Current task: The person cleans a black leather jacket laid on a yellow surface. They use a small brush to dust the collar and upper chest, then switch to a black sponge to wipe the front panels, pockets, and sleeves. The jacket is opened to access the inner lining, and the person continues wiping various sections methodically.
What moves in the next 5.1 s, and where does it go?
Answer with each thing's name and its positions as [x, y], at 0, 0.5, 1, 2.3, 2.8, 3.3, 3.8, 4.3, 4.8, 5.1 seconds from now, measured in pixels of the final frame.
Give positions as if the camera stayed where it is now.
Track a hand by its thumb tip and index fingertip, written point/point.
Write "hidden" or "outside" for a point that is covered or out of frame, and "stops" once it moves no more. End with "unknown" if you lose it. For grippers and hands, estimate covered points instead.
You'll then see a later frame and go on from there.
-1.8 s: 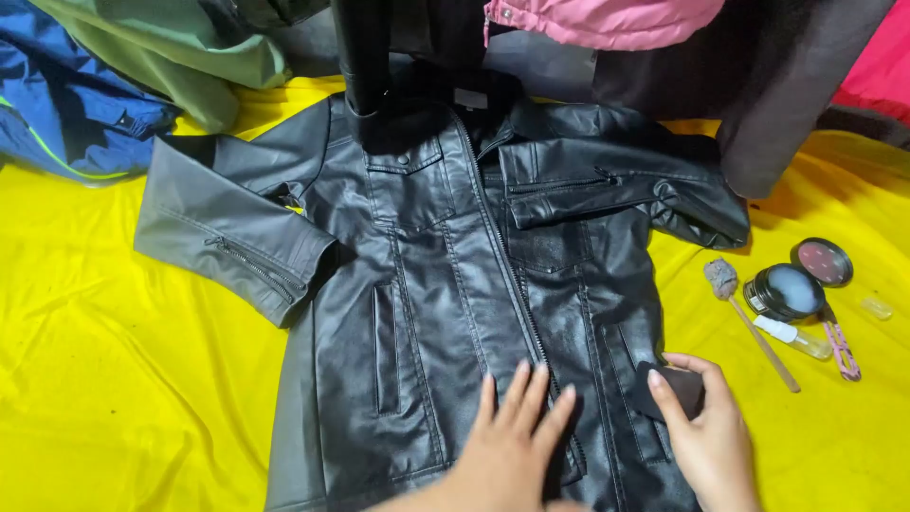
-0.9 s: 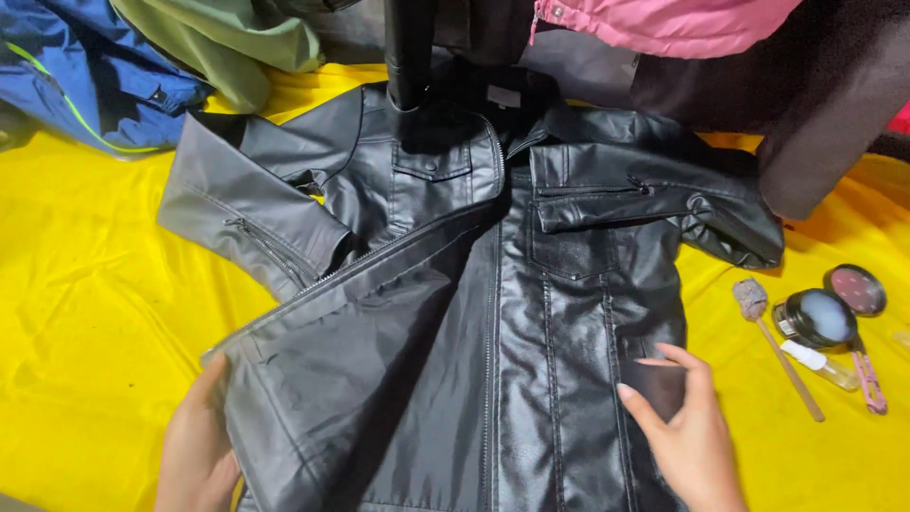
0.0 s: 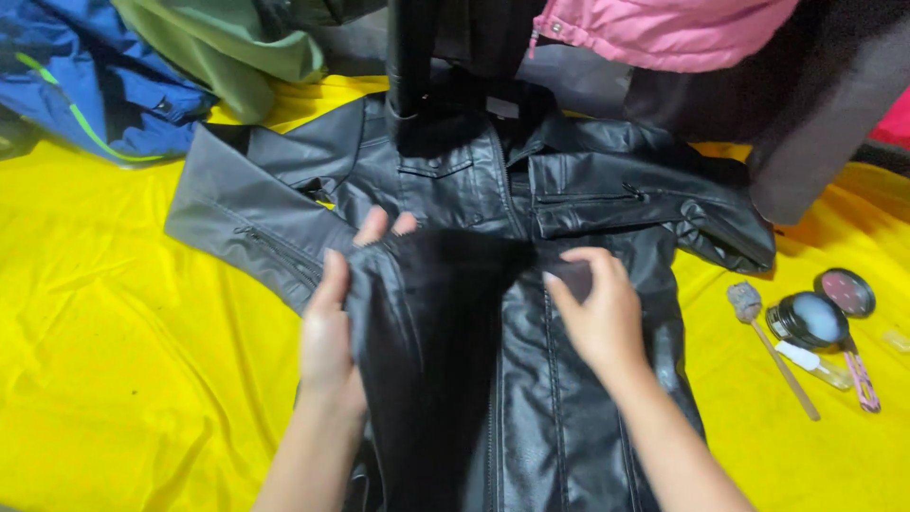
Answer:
black leather jacket: [498, 299] [515, 290] [527, 280] [516, 296] [522, 286] stops
black sponge: [567, 279] [597, 306] stops
small wooden-handled brush with gray head: [769, 347] [769, 347] [748, 322] [539, 190] [481, 250] [461, 287] [462, 293] [469, 287] [465, 290] [461, 295]
left hand: [336, 253]/[378, 215] [501, 240]/[532, 224] [542, 368]/[568, 322] [439, 224]/[453, 246] [415, 234]/[446, 245] [400, 236]/[434, 216] [385, 234]/[435, 218] stops
right hand: [552, 279]/[568, 257] [776, 378]/[794, 369] [710, 352]/[716, 346] [538, 207]/[524, 206] [487, 266]/[472, 239] [472, 307]/[459, 287] [470, 314]/[470, 294] [480, 310]/[467, 289] [478, 311]/[470, 302] [474, 315]/[471, 307]

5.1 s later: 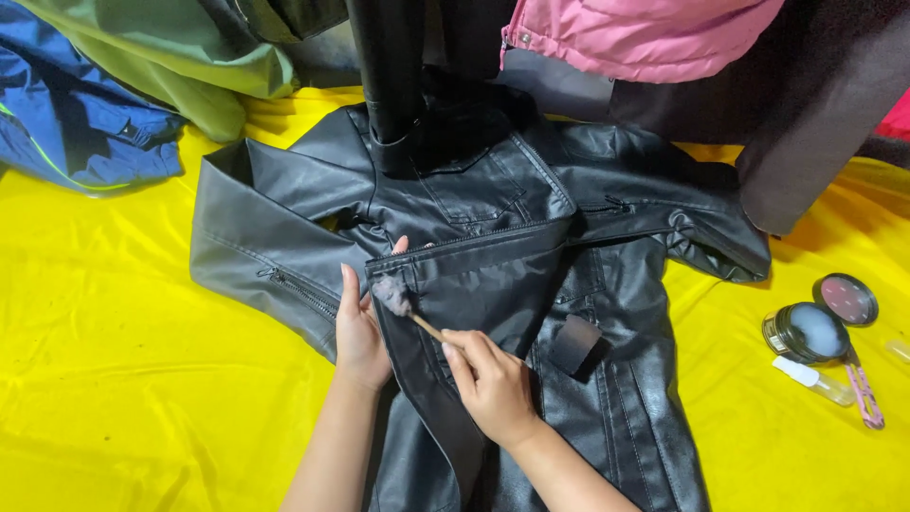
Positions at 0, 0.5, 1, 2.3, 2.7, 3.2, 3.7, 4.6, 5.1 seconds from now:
small wooden-handled brush with gray head: [434, 331] [440, 328] [453, 313] [456, 386] [474, 376] [531, 334] [496, 297] [546, 244] [549, 87]
left hand: [348, 262]/[407, 238] [414, 278]/[416, 245] [412, 276]/[404, 247] [414, 326]/[453, 349] [439, 310]/[475, 323] [418, 323]/[392, 350] [399, 248]/[419, 257] [415, 292]/[433, 302] [410, 234]/[440, 233]
right hand: [450, 349]/[447, 338] [453, 345]/[454, 338] [467, 331]/[467, 325] [474, 410]/[457, 389] [492, 394]/[466, 399] [548, 367]/[542, 336] [519, 333]/[506, 307] [574, 273]/[564, 249] [572, 109]/[566, 127]

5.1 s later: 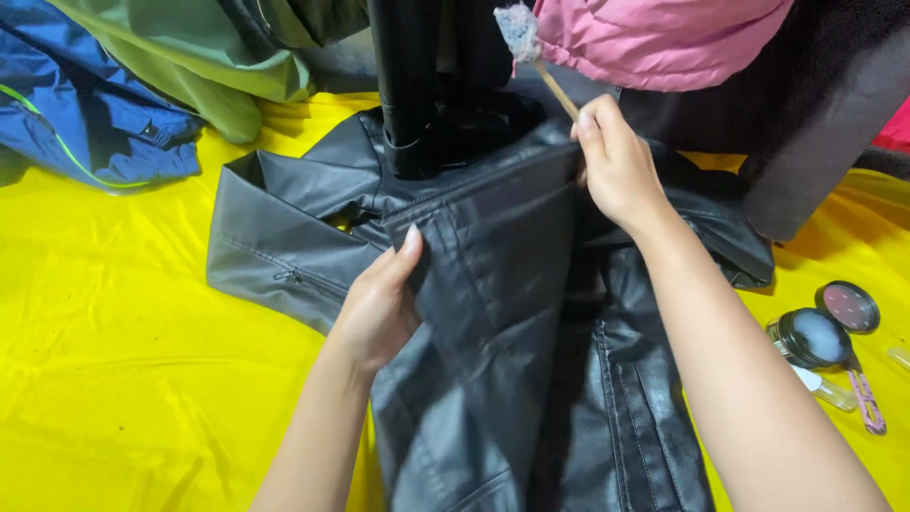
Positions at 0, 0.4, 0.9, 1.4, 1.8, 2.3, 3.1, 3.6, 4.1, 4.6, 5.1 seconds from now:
small wooden-handled brush with gray head: [560, 97] [505, 216] [507, 222] [494, 278] [494, 283] [487, 285] [490, 279] [488, 290] [485, 292] [501, 282] [475, 301]
left hand: [426, 233]/[453, 233] [440, 247]/[459, 256] [427, 245]/[455, 252] [413, 245]/[451, 249] [411, 244]/[451, 248] [410, 246]/[448, 248] [408, 248]/[451, 248] [413, 239]/[456, 246] [450, 249]/[459, 255] [414, 242]/[449, 251] [429, 244]/[455, 251]
right hand: [582, 118]/[576, 135] [535, 231]/[526, 212] [530, 245]/[528, 251] [510, 303]/[508, 302] [512, 301]/[511, 298] [504, 303]/[504, 303] [511, 302]/[511, 307] [508, 310]/[505, 315] [510, 306]/[505, 321] [523, 299]/[522, 320] [481, 316]/[494, 331]

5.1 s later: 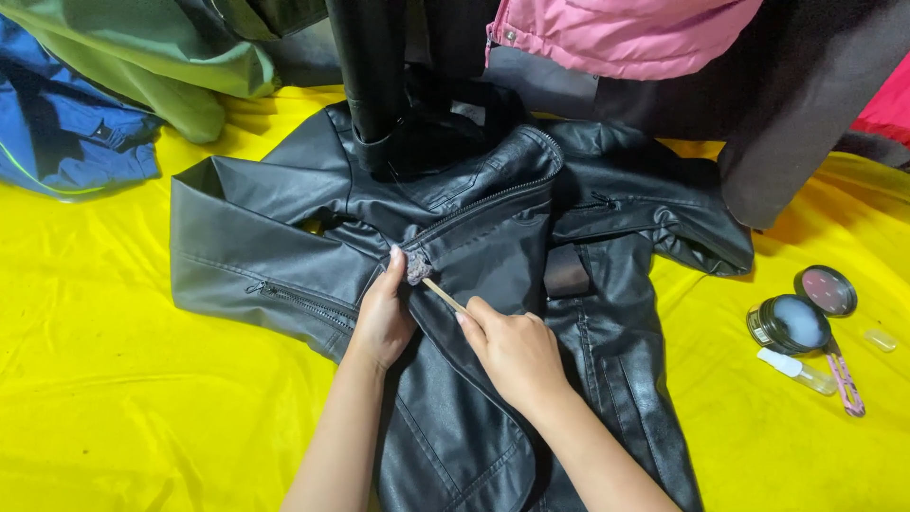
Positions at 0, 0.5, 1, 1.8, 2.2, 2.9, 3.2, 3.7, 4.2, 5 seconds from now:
black sponge: [566, 270] [566, 270] [566, 270] [566, 270] [601, 268] [430, 301] [471, 378] [469, 293] [455, 308] [424, 295]
small wooden-handled brush with gray head: [452, 303] [451, 309] [460, 308] [718, 352] stops
left hand: [404, 243]/[432, 250] [384, 242]/[428, 246] [386, 241]/[426, 245] [422, 242]/[466, 249] [399, 256]/[455, 258] [397, 259]/[447, 267] [398, 259]/[459, 263] [394, 256]/[456, 257] [399, 252]/[457, 259] [398, 259]/[449, 260]
right hand: [460, 317]/[474, 332] [460, 330]/[468, 338] [473, 330]/[477, 335] [585, 309]/[599, 243] [589, 285]/[611, 246] [434, 310]/[417, 294] [484, 388]/[465, 387] [480, 276]/[457, 255] [453, 324]/[448, 297] [417, 301]/[420, 283]

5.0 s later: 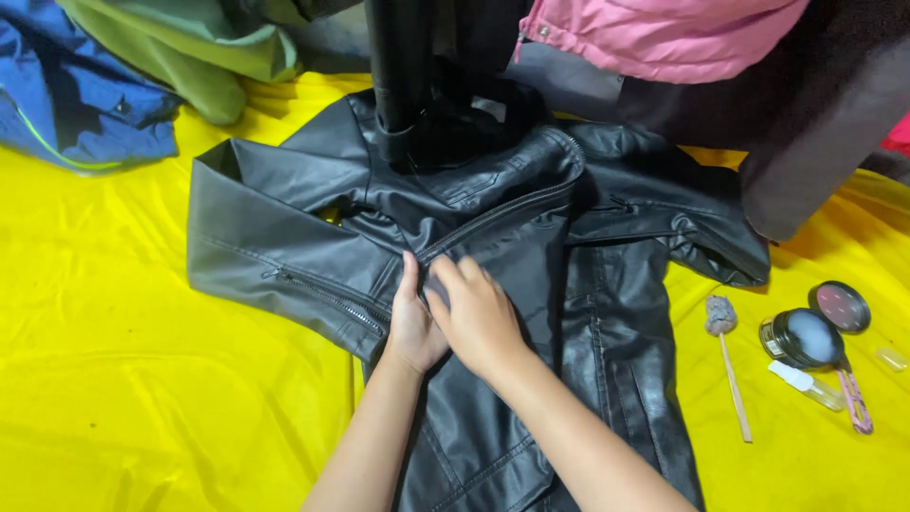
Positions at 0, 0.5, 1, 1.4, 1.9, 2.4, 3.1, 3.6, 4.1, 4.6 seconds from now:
black leather jacket: [505, 303] [503, 294] [439, 293] [449, 301] [459, 288] [447, 289] [447, 287] [447, 287] [433, 283] [433, 290]
black sponge: [438, 290] [581, 404] [582, 435] [575, 435] [602, 457] [522, 460] [541, 401] [530, 300] [654, 369] [679, 358]
left hand: [412, 252]/[463, 256] [437, 221]/[455, 232] [15, 205]/outside [423, 387]/[405, 365] [498, 322]/[475, 327] [445, 234]/[421, 230] [310, 290]/[283, 295] [360, 323]/[349, 312] [463, 302]/[468, 306] [454, 303]/[458, 311]
right hand: [431, 296]/[434, 278] [561, 418]/[561, 373] [564, 438]/[570, 412] [557, 441]/[563, 414] [571, 462]/[580, 437] [502, 451]/[503, 427] [542, 387]/[522, 365] [548, 291]/[515, 282] [631, 365]/[650, 355] [675, 366]/[671, 329]

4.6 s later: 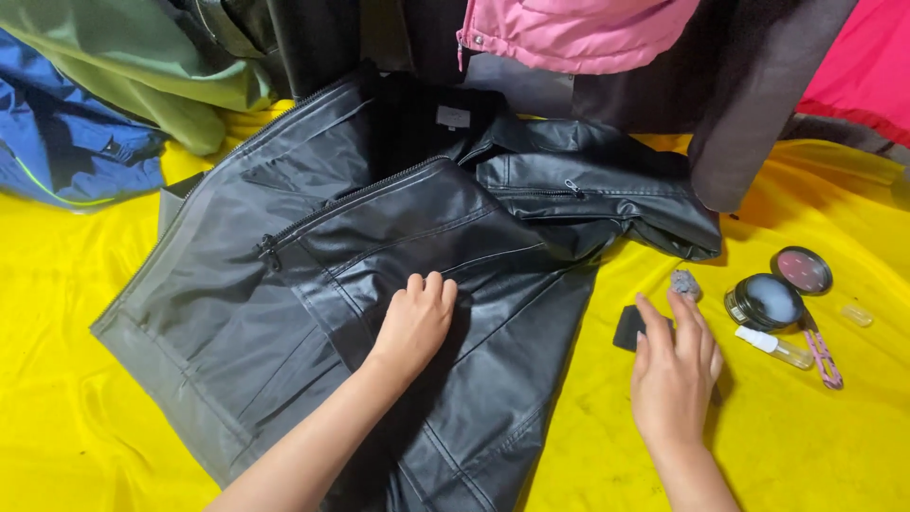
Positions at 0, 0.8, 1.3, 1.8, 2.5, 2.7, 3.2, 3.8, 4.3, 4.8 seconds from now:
black leather jacket: [412, 292] [417, 295] [417, 295] [439, 243] [413, 285] [413, 282] [411, 291] [414, 295] [418, 297] [412, 290]
left hand: [433, 302]/[437, 308] [452, 277]/[437, 273] [472, 253]/[443, 249] [510, 63]/[527, 43] [454, 299]/[447, 294] [468, 277]/[465, 276] [435, 314]/[403, 302] [330, 310]/[293, 268] [445, 268]/[413, 258] [410, 183]/[384, 175]
right hand: [644, 340]/[635, 305] [576, 240]/[569, 233] [569, 214]/[563, 185] [571, 172]/[604, 135] [487, 326]/[477, 285] [481, 316]/[470, 306] [432, 257]/[426, 264] [528, 335]/[527, 348] [498, 429]/[489, 364] [445, 428]/[438, 366]

